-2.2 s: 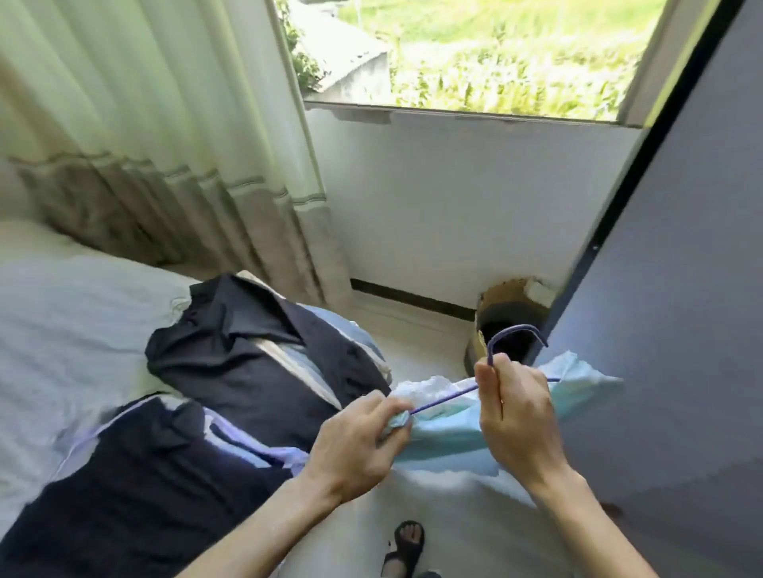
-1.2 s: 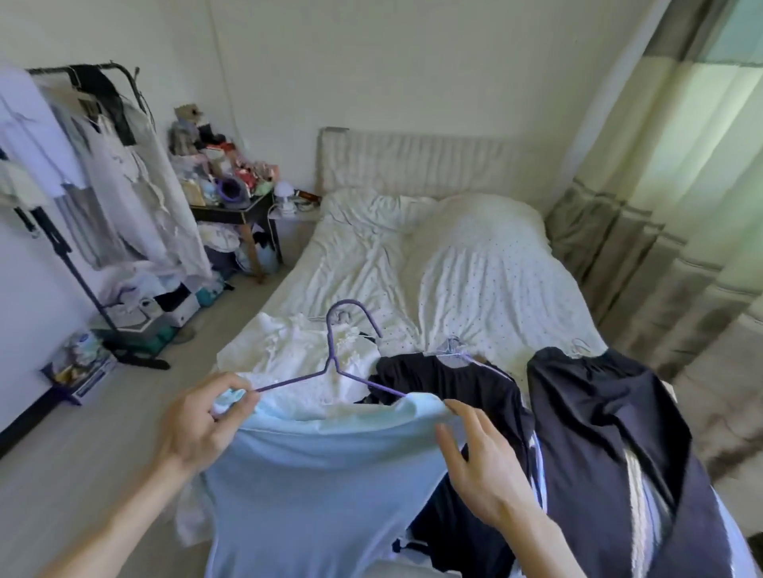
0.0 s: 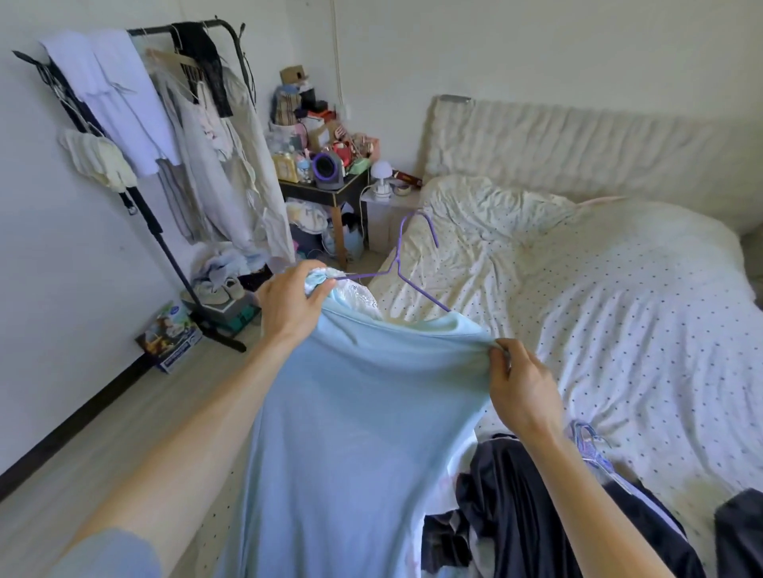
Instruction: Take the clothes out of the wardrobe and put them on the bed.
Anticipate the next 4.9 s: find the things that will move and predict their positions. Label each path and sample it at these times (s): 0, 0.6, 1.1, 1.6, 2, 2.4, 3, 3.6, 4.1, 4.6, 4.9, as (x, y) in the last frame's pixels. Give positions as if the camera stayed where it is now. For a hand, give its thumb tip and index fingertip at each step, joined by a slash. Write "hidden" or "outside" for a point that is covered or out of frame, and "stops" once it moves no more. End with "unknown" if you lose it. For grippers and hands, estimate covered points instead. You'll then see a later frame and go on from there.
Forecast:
light blue top on purple hanger: (358, 441) (379, 447) (378, 449) (414, 386) stops
left hand: (331, 280)/(322, 271) (375, 327)/(372, 327) (383, 346)/(383, 347) (398, 373)/(399, 361) (578, 492)/(595, 473) unknown
right hand: (499, 350)/(494, 351) (467, 383)/(464, 383) (401, 424)/(423, 403) (435, 424)/(446, 418) outside/(687, 577) unknown

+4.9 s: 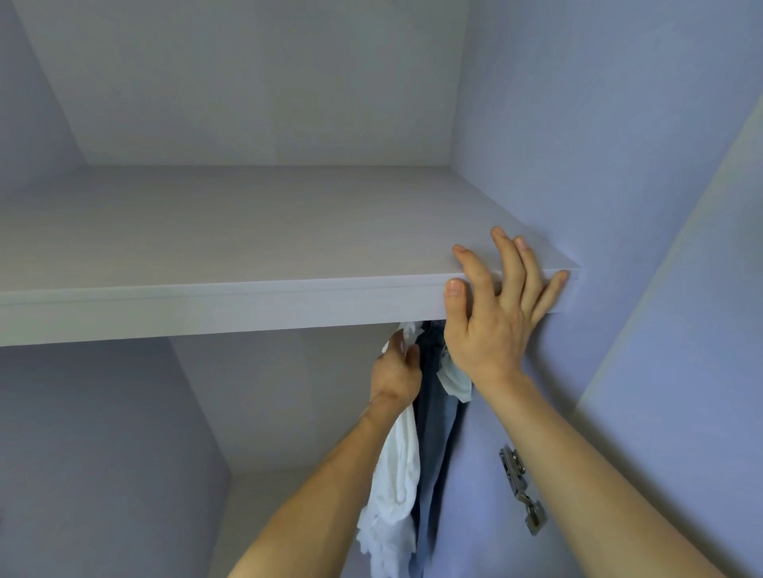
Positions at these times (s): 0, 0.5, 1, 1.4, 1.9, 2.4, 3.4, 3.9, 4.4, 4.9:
white blouse on pink hanger: (393, 471) (382, 489) (370, 488) outside hidden hidden hidden hidden hidden hidden
left hand: (410, 338)/(406, 333) (384, 338)/(391, 327) (353, 382)/(348, 357) outside/(193, 550) unknown
right hand: (461, 273)/(461, 246) (461, 269)/(462, 246) (466, 270)/(470, 238) (286, 468)/(300, 415) unknown

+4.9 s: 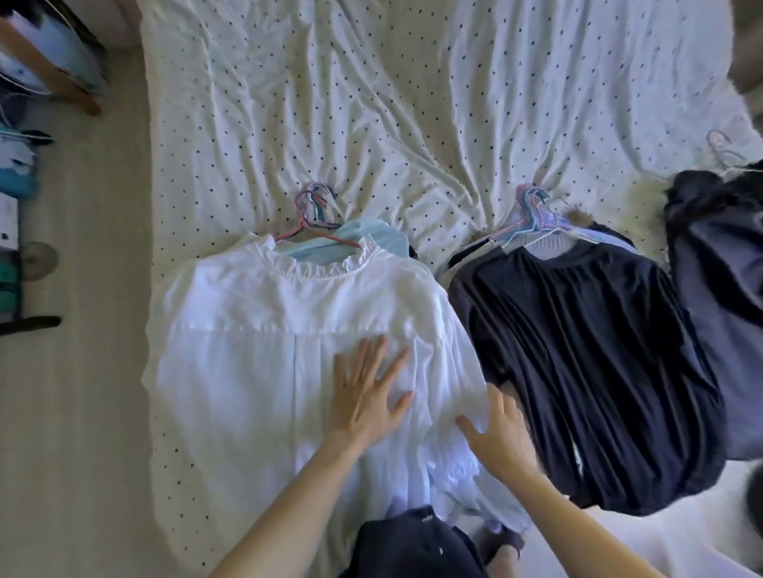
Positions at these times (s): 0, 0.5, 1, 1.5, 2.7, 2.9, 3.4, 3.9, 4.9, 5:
left hand: (408, 394)/(402, 351) (377, 410)/(369, 381) (542, 494)/(525, 446) outside unknown
right hand: (459, 419)/(487, 387) (416, 505)/(404, 488) (646, 546)/(620, 507) outside unknown

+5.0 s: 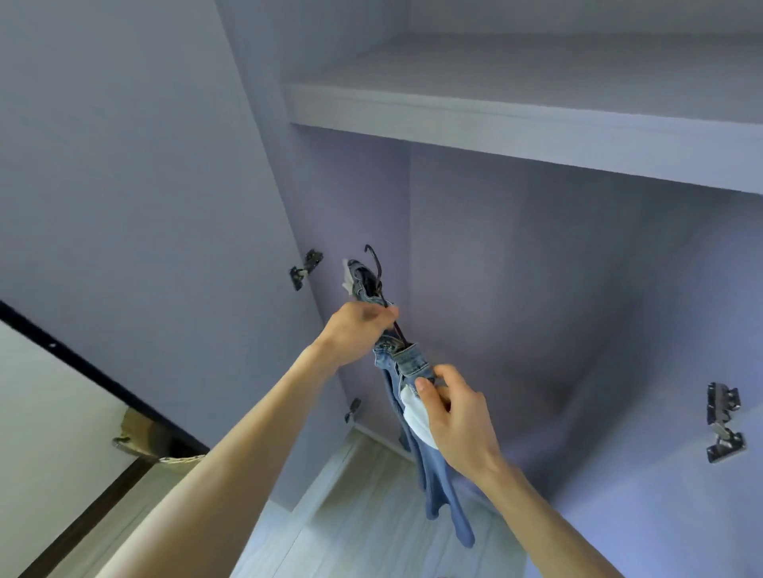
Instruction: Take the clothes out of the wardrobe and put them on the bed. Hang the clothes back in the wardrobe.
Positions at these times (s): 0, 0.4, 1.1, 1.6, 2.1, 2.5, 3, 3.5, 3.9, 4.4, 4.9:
blue jeans on dark hanger: (417, 435) (286, 476) outside outside outside outside outside outside stops
left hand: (395, 305)/(393, 323) (253, 436)/(269, 455) outside outside unknown
right hand: (420, 381)/(420, 389) outside/(253, 573) outside outside unknown

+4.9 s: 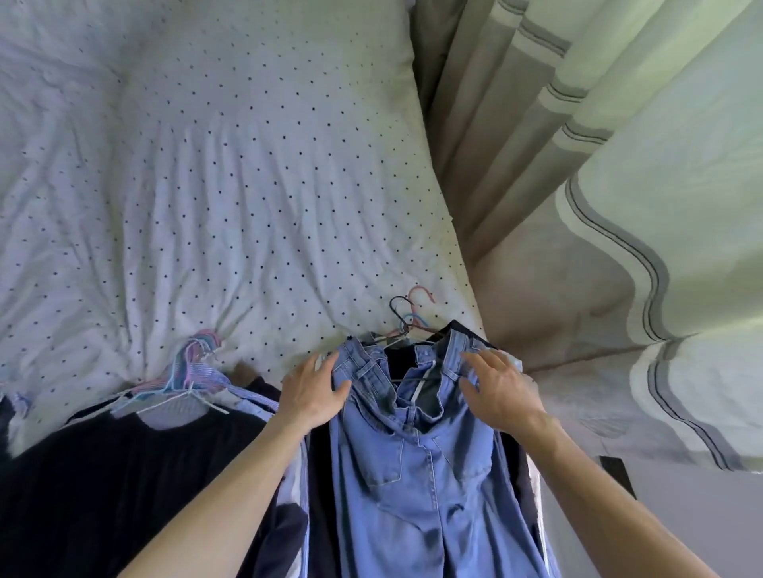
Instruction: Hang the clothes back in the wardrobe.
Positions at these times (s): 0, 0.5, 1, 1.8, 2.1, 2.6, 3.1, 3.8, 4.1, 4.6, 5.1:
blue jeans on dark hanger: (423, 471) (426, 469) (425, 487) outside outside hidden hidden hidden hidden hidden hidden
left hand: (347, 376)/(333, 347) (359, 349)/(347, 336) (364, 362)/(356, 343) unknown
right hand: (464, 375)/(464, 348) (447, 348)/(457, 330) (484, 373)/(485, 356) unknown

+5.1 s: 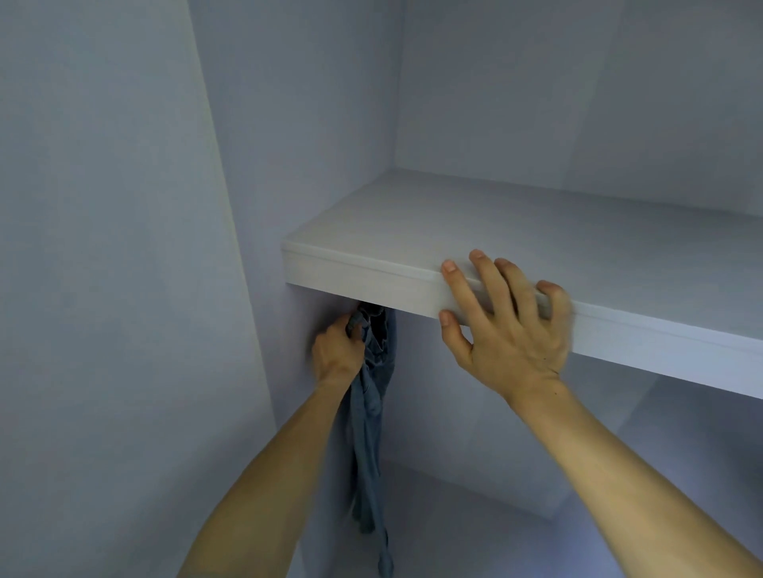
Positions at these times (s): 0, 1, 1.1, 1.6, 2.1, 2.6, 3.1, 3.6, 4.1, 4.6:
blue jeans on dark hanger: (370, 411) (370, 426) (381, 437) (381, 437) (381, 437) (381, 437) hidden hidden hidden hidden
left hand: (351, 326)/(353, 327) (341, 353)/(344, 308) (361, 363)/(367, 314) (336, 379)/(343, 339) (332, 433)/(337, 395) outside unknown
right hand: (450, 302)/(459, 257) (452, 296)/(459, 253) (452, 300)/(459, 257) (450, 306)/(457, 263) (458, 304)/(464, 255) outside unknown

